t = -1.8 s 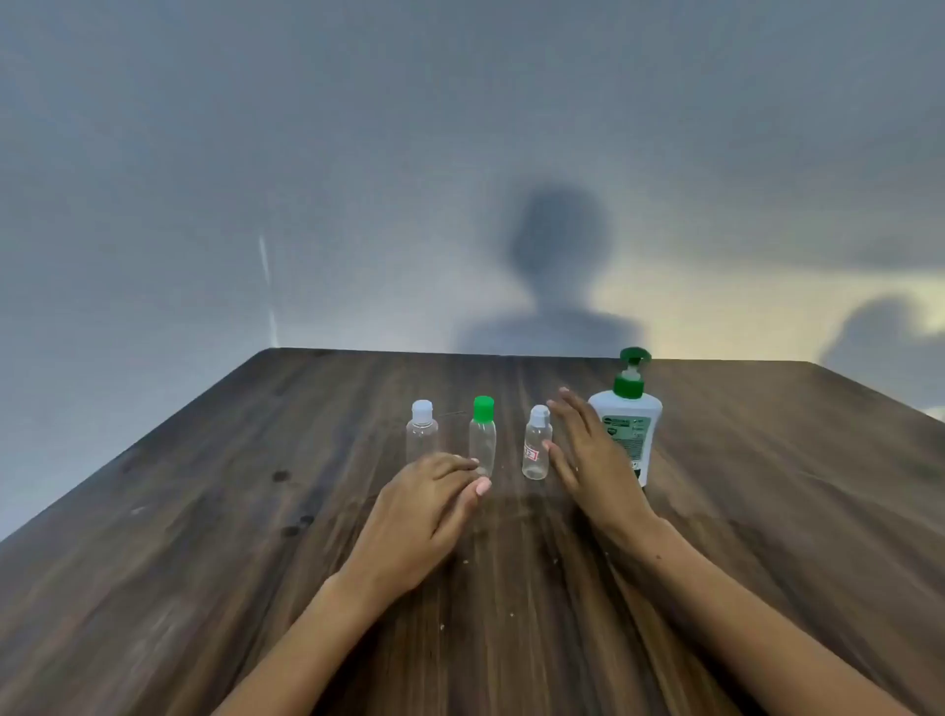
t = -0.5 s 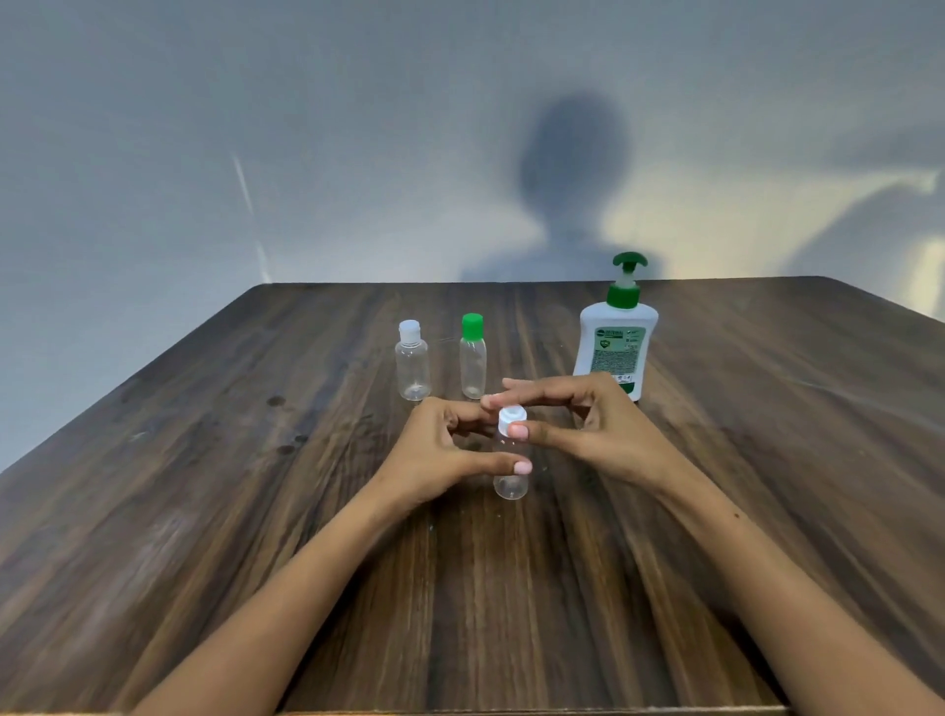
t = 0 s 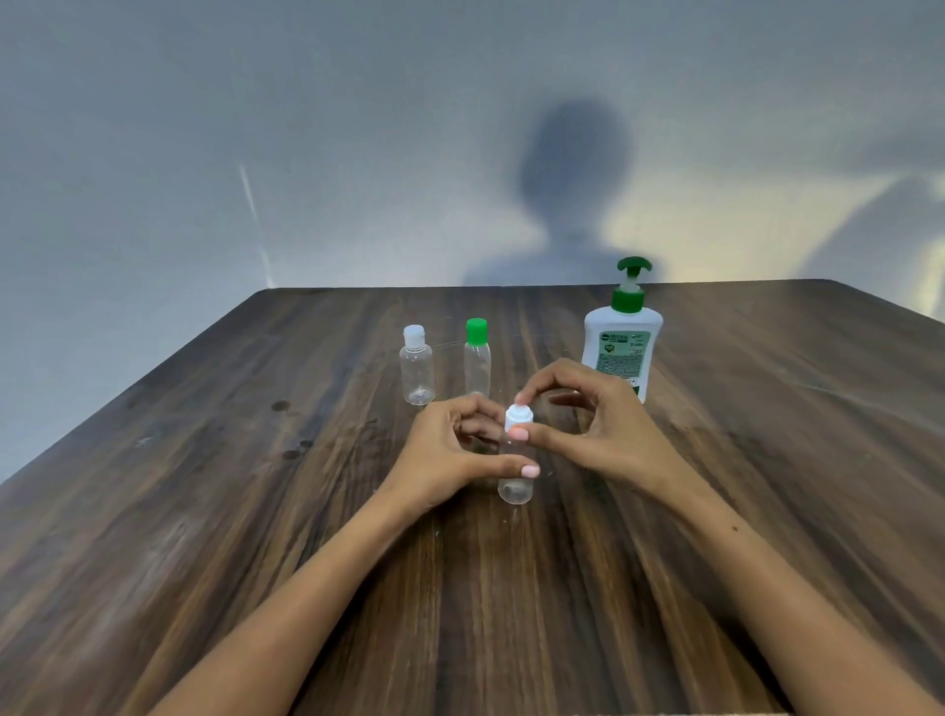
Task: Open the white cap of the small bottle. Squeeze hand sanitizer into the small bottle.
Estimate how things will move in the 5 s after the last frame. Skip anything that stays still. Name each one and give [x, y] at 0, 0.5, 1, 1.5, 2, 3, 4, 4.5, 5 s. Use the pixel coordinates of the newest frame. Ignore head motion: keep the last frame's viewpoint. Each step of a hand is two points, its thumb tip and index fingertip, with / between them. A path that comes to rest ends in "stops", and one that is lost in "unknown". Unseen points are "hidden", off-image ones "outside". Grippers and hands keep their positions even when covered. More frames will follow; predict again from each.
small clear bottle with red-and-white sticker: [517, 466] [517, 467] [515, 468] [516, 469] [514, 463] [510, 460] [513, 462] [514, 459] [547, 383]
white bottle cap: [518, 419] [518, 419] [517, 419] [519, 416] [519, 404] [638, 494] stops
white sanitizer bottle with green pump: [622, 344] [622, 344] [622, 344] [622, 344] [622, 344] [622, 344] [606, 391] [605, 402] [605, 402]
left hand: [533, 470]/[515, 428] [527, 468]/[507, 439] [527, 468]/[511, 437] [527, 466]/[511, 439] [526, 464]/[512, 435] [530, 470]/[512, 442] [531, 471]/[509, 441] [530, 468]/[512, 438] [590, 378]/[560, 347]
right hand: [511, 426]/[514, 401] [523, 420]/[514, 388] [511, 423]/[510, 401] [509, 427]/[497, 382] [523, 402]/[508, 385] [626, 503]/[643, 459] [601, 416]/[621, 371] [608, 412]/[632, 330] [626, 312]/[601, 269]

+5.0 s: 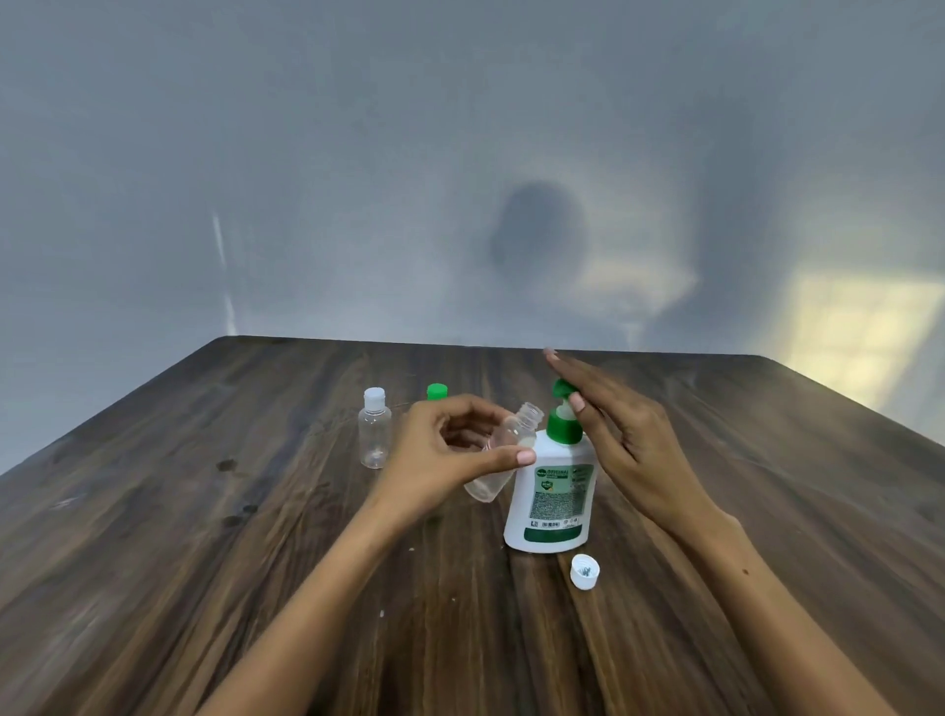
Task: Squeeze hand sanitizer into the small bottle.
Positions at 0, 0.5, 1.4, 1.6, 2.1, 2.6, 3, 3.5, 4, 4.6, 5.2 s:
small clear bottle with red-and-white sticker: [502, 453] [505, 435] [496, 419] [497, 423] [496, 427] [496, 427] stops
left hand: [540, 457]/[514, 422] [532, 431]/[513, 398] [521, 429]/[510, 388] [527, 435]/[512, 396] [530, 440]/[510, 394] [531, 440]/[510, 391] [530, 441]/[508, 394] [529, 443]/[507, 398] [527, 443]/[507, 395] [529, 448]/[509, 394] [521, 439]/[508, 391]
right hand: [575, 394]/[553, 351] [568, 396]/[548, 354] [567, 410]/[543, 362] [565, 428]/[547, 374] [561, 420]/[543, 375] [562, 422]/[545, 370] [564, 424]/[543, 381] [547, 412]/[543, 374] [533, 413]/[539, 377] [516, 422]/[543, 380] [510, 418]/[536, 386]

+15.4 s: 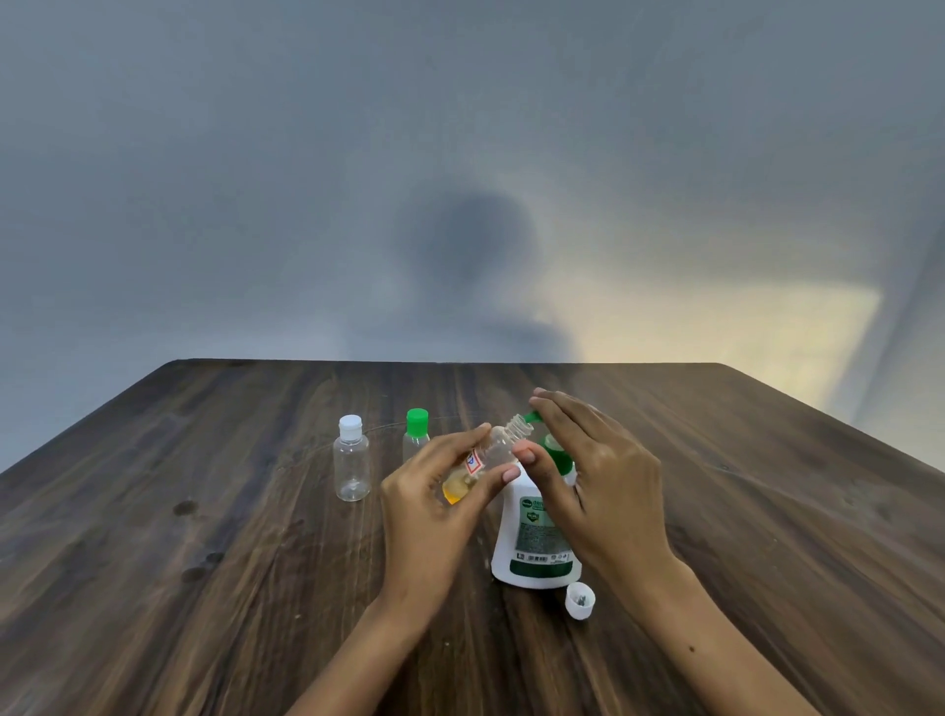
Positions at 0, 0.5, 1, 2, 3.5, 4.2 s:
right hand: [524, 425]/[533, 397] [517, 429]/[533, 399] [501, 443]/[530, 406] [514, 441]/[532, 405] [512, 435]/[531, 407] [517, 448]/[535, 406]

